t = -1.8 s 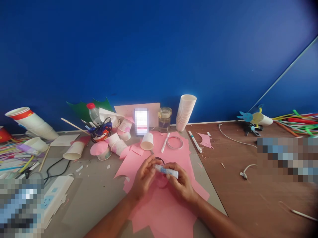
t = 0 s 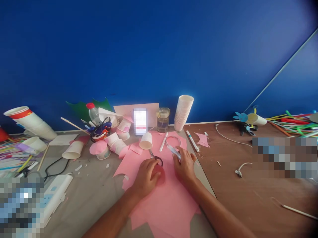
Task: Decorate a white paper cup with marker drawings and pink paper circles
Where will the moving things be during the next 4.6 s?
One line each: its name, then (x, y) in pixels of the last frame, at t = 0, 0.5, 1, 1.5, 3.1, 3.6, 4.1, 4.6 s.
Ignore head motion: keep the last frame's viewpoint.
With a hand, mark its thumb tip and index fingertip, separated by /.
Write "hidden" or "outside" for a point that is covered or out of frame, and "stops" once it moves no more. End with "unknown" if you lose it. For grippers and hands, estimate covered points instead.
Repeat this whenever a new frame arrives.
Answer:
white glue tube: (174, 152) (173, 155) (172, 159) hidden hidden hidden hidden hidden
pink paper circle: (158, 175) (156, 167) (161, 168) (165, 163) (172, 158) (169, 164) (170, 163) hidden
white paper cup: (146, 141) (146, 141) (146, 141) (146, 141) (154, 165) (156, 172) (160, 182) (162, 185)
left hand: (158, 172)/(160, 163) (148, 164)/(151, 164) (149, 164)/(149, 160) (145, 154)/(143, 145) (144, 161)/(144, 156) (164, 180)/(165, 163) (162, 189)/(166, 168) (162, 196)/(162, 173)
right hand: (176, 154)/(175, 148) (168, 165)/(164, 158) (163, 166)/(158, 161) (172, 153)/(160, 160) (168, 160)/(170, 147) (164, 171)/(167, 151) (173, 156)/(165, 158) unknown

